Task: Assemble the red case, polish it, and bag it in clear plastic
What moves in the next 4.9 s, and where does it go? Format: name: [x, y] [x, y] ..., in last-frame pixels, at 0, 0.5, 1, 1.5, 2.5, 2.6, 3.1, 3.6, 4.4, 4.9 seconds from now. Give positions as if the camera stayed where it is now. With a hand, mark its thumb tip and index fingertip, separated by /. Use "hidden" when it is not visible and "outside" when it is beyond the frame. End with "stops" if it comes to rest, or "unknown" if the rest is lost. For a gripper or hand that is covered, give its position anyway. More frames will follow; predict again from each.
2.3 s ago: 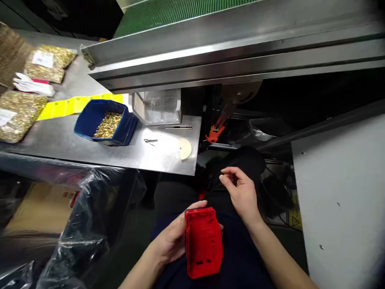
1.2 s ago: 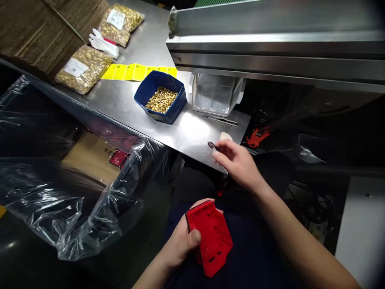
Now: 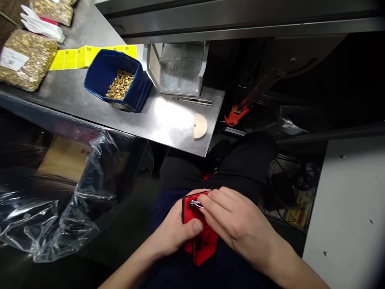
red plastic case with black trim: [200, 231] [197, 227] [196, 226] [196, 224] [190, 207] [190, 207] [193, 211] [190, 206] [198, 214] [173, 213]
metal nail clipper: [197, 204] [194, 201] [191, 199] [207, 194] [189, 215] [189, 215] [197, 207] [192, 211] [217, 181] [170, 124]
left hand: [203, 224]/[212, 190] [192, 211]/[209, 194] [190, 213]/[209, 194] [188, 219]/[208, 190] [192, 247]/[196, 184] [192, 248]/[195, 185] [194, 237]/[196, 184] [196, 241]/[199, 185] [189, 222]/[201, 184] [148, 205]/[182, 183]
right hand: [204, 212]/[196, 208] [205, 209]/[194, 198] [204, 206]/[192, 195] [213, 203]/[205, 190] [194, 222]/[186, 218] [194, 221]/[186, 219] [201, 212]/[193, 210] [200, 221]/[188, 212] [219, 187]/[215, 182] [168, 130]/[170, 124]

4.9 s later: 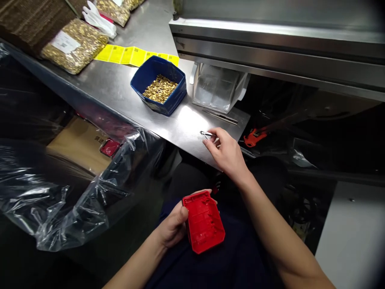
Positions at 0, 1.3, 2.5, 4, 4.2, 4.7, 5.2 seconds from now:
red plastic case with black trim: [203, 222] [213, 198] [196, 211] stops
metal nail clipper: [207, 134] [195, 133] stops
beige half-round polishing pad: [225, 140] [225, 140] hidden [202, 206] [207, 214] [209, 210] [196, 202]
left hand: [185, 210]/[208, 192] [184, 188]/[207, 188] [185, 190]/[195, 186] [191, 188]/[202, 191] [191, 188]/[203, 194] [191, 189]/[202, 193] [193, 187]/[204, 197]
right hand: [206, 140]/[206, 134] [228, 206]/[218, 206] unknown

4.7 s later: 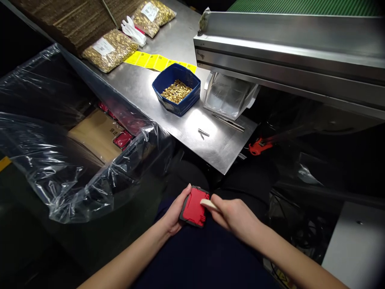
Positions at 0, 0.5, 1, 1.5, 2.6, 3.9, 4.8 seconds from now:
red plastic case with black trim: [195, 206] [194, 207] [196, 204] [194, 203] [194, 202] [202, 178] [187, 190]
beige half-round polishing pad: [209, 205] [197, 196] [203, 209] [211, 203] [209, 203] [224, 152] [224, 152]
left hand: [193, 184]/[203, 190] [195, 183]/[204, 194] [193, 181]/[202, 188] [193, 180]/[204, 189] [193, 180]/[202, 191] [187, 165]/[194, 157] [179, 170]/[199, 170]
right hand: [205, 209]/[209, 212] [201, 207]/[203, 206] [205, 208]/[209, 211] [208, 207]/[211, 209] [206, 206]/[209, 208] [223, 189]/[214, 180] [256, 152]/[252, 141]

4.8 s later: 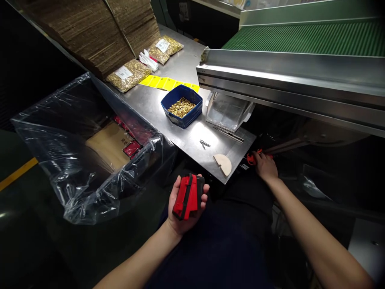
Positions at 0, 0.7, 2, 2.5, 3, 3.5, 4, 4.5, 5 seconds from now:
red plastic case with black trim: [188, 197] [198, 197] [205, 190] [206, 191] [192, 188] [167, 207] [161, 213] [164, 209] [175, 202]
orange air blow gun: [254, 158] [254, 158] [254, 158] [254, 158] [256, 160] [247, 207] [195, 225] [198, 208] [200, 203]
left hand: [181, 178]/[200, 177] [192, 176]/[208, 181] [221, 204]/[207, 180] [223, 205]/[209, 182] [209, 199]/[193, 180] [176, 195]/[177, 185] [166, 201]/[167, 194] [172, 214]/[173, 193] [182, 217]/[171, 180]
right hand: [258, 162]/[253, 152] [224, 174]/[216, 164] [220, 181]/[212, 170] [231, 167]/[221, 165] [261, 160]/[256, 153] [252, 205]/[243, 200] [193, 230]/[208, 222] [194, 223]/[209, 216] [193, 216]/[209, 207]

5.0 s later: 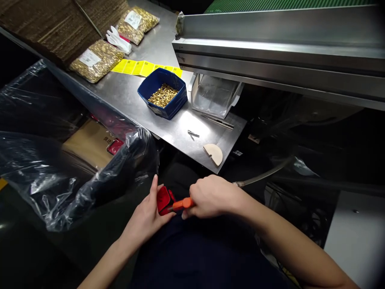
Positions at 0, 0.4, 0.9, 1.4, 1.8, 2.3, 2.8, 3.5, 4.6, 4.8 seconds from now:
red plastic case with black trim: [165, 200] [167, 208] [184, 197] [190, 167] [192, 136] [181, 143] [182, 140] stops
orange air blow gun: [183, 204] [211, 219] [249, 144] stops
small clear plastic bag: hidden hidden hidden hidden hidden [194, 97] [197, 98] [196, 121] [189, 182] [165, 180]
left hand: [173, 214]/[158, 177] [162, 191]/[169, 181] [180, 182]/[188, 178] [184, 153]/[191, 156] [192, 125]/[194, 126] [184, 131]/[187, 135] [181, 130]/[182, 128] [191, 111]/[193, 115] [180, 187]/[172, 190] [161, 181]/[154, 192]
right hand: [181, 214]/[199, 202] [218, 220]/[224, 214] [257, 146]/[249, 139] [259, 152]/[259, 140] [248, 175]/[240, 173] [196, 97]/[199, 97] [200, 96]/[205, 96] [199, 101]/[198, 109] [187, 172]/[195, 175] [179, 165]/[181, 162]

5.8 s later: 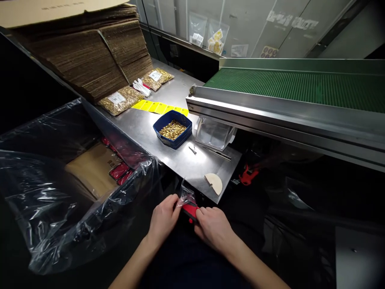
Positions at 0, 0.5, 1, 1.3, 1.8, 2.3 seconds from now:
red plastic case with black trim: [191, 212] [199, 205] [204, 197] [204, 232] [193, 237] hidden
small clear plastic bag: [187, 198] [196, 197] [203, 197] [207, 231] [193, 240] hidden
left hand: [181, 200]/[178, 210] [191, 205]/[196, 201] [214, 223]/[219, 224] [211, 263]/[217, 217] [197, 250]/[213, 219] unknown
right hand: [198, 224]/[198, 220] [203, 216]/[205, 219] [206, 209]/[205, 210] [208, 221]/[202, 234] [213, 227]/[208, 220] unknown

